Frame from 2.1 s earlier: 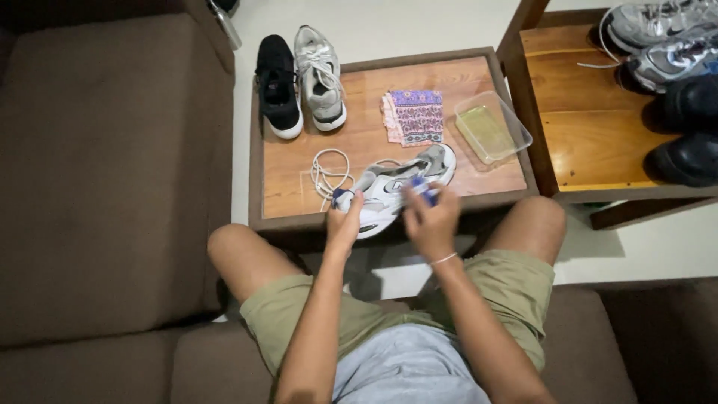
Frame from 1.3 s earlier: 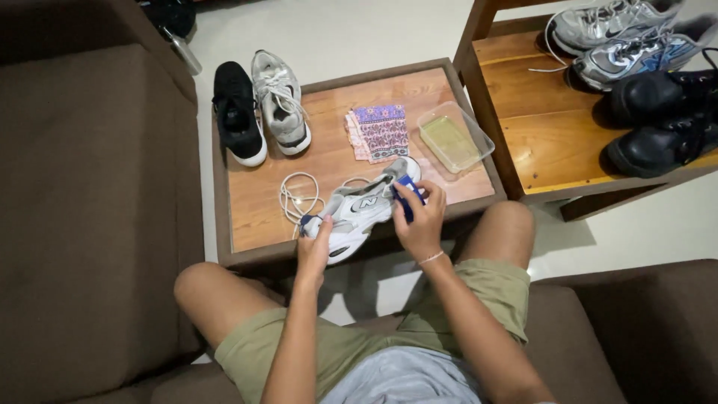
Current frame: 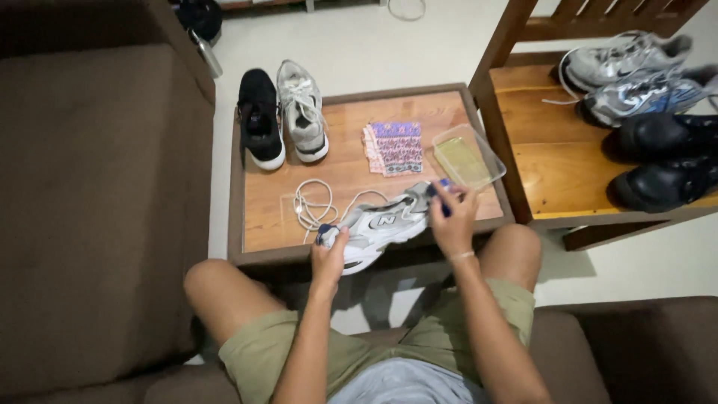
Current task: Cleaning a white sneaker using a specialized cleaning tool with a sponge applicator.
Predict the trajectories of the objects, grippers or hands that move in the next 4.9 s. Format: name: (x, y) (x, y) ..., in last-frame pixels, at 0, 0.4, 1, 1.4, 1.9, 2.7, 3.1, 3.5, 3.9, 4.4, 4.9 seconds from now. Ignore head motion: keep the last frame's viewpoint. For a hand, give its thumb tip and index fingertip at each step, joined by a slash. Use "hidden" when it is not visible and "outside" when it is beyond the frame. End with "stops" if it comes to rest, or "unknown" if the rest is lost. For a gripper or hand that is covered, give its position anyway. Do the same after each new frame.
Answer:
white New Balance sneaker: (379, 224) (379, 231) (387, 271) (386, 264) (386, 258) (371, 256) (364, 262) (382, 258) (395, 269) (393, 284) (393, 282)
blue sponge applicator: (442, 196) (440, 206) (466, 189) (490, 212) (396, 299) (435, 286) (455, 271) (428, 293) (442, 283) (438, 270) (445, 267)
left hand: (351, 226)/(337, 224) (342, 241)/(337, 239) (357, 319)/(347, 306) (324, 299)/(319, 296) (327, 298)/(324, 300) (309, 301)/(307, 299) (310, 292)/(303, 294) (323, 288)/(321, 293) (339, 299)/(336, 299) (358, 321)/(347, 313) (365, 328)/(351, 318)
right hand: (435, 200)/(433, 184) (431, 214)/(428, 194) (448, 199)/(447, 176) (472, 217)/(480, 193) (388, 303)/(383, 289) (427, 284)/(432, 270) (445, 266)/(449, 253) (424, 296)/(417, 291) (433, 282)/(433, 267) (426, 277)/(421, 258) (432, 272)/(437, 259)

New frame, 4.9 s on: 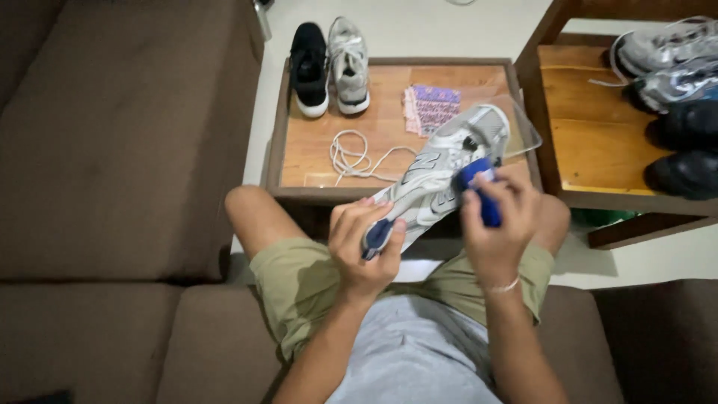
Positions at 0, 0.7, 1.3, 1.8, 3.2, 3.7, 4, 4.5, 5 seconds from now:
white New Balance sneaker: (435, 180) (436, 190) (427, 171) (409, 167) (401, 160) (437, 160) (432, 148) (445, 154) (442, 148)
blue sponge applicator: (480, 189) (527, 155) (421, 224) (442, 192) (472, 143) (474, 168) (478, 156) (435, 191) (472, 148)
left hand: (403, 219)/(392, 209) (381, 217)/(373, 213) (369, 191)/(369, 196) (360, 192)/(355, 192) (388, 148)/(382, 161) (365, 146)/(376, 184) (354, 145)/(364, 186) (379, 164)/(379, 209) (367, 180)/(378, 215)
right hand: (467, 194)/(474, 179) (506, 164)/(516, 152) (418, 227)/(415, 216) (426, 207)/(425, 194) (468, 146)/(472, 130) (460, 175)/(468, 154) (460, 171)/(463, 150) (429, 201)/(418, 184) (451, 171)/(446, 156)

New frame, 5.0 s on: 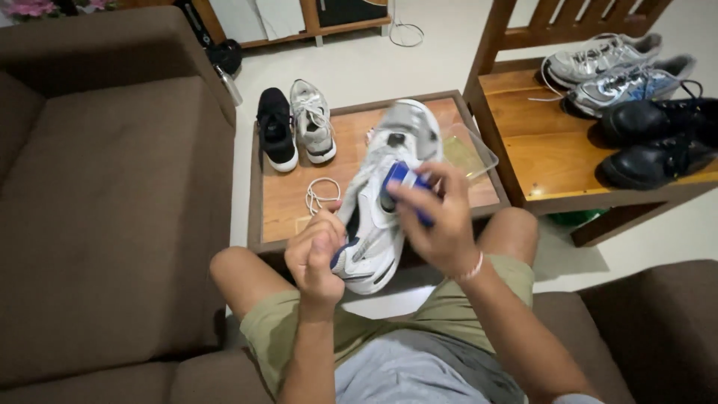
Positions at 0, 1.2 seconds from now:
blue sponge applicator: (408, 191) (418, 217)
left hand: (317, 237)/(338, 265) (301, 232)/(314, 258)
right hand: (396, 214)/(387, 202) (409, 225)/(404, 212)

